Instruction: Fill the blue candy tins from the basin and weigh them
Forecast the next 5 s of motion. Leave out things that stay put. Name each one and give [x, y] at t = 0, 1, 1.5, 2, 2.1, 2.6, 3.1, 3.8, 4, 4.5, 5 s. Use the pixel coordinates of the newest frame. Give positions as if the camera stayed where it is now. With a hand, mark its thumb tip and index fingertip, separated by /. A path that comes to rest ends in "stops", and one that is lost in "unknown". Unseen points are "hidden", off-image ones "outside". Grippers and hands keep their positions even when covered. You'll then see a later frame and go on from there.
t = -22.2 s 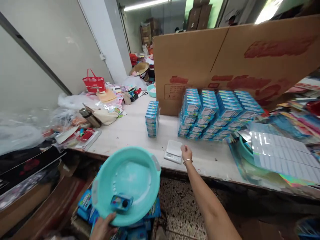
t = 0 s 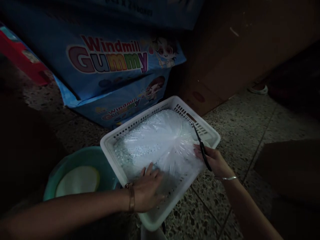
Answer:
black scissors: [202, 147] [200, 162] [206, 149] [211, 136] [188, 152] [198, 153] [186, 156] [184, 162] [183, 160] [185, 157] [183, 156]
clear plastic bag of candy: [158, 150] [159, 141] [163, 141] [163, 141] [162, 140] [161, 140] [160, 140] stops
left hand: [165, 200]/[164, 174] [180, 132]/[184, 145] [178, 148]/[176, 149] [180, 136]/[178, 147] [182, 138]/[178, 147] [178, 145]/[173, 150] [177, 145]/[172, 149] stops
right hand: [194, 151]/[192, 149] [189, 163]/[184, 154] unknown

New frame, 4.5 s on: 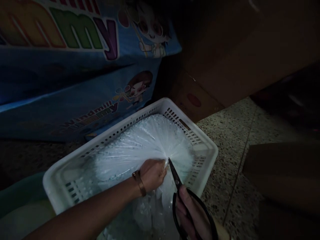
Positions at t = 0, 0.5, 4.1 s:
black scissors: [180, 190] [177, 189] [233, 212]
clear plastic bag of candy: [145, 153] [145, 153] [134, 230]
left hand: [168, 167]/[164, 173] [167, 168]/[164, 173] outside/[29, 220]
right hand: [180, 185]/[179, 213] [179, 186]/[177, 214] [220, 210]/[212, 189]

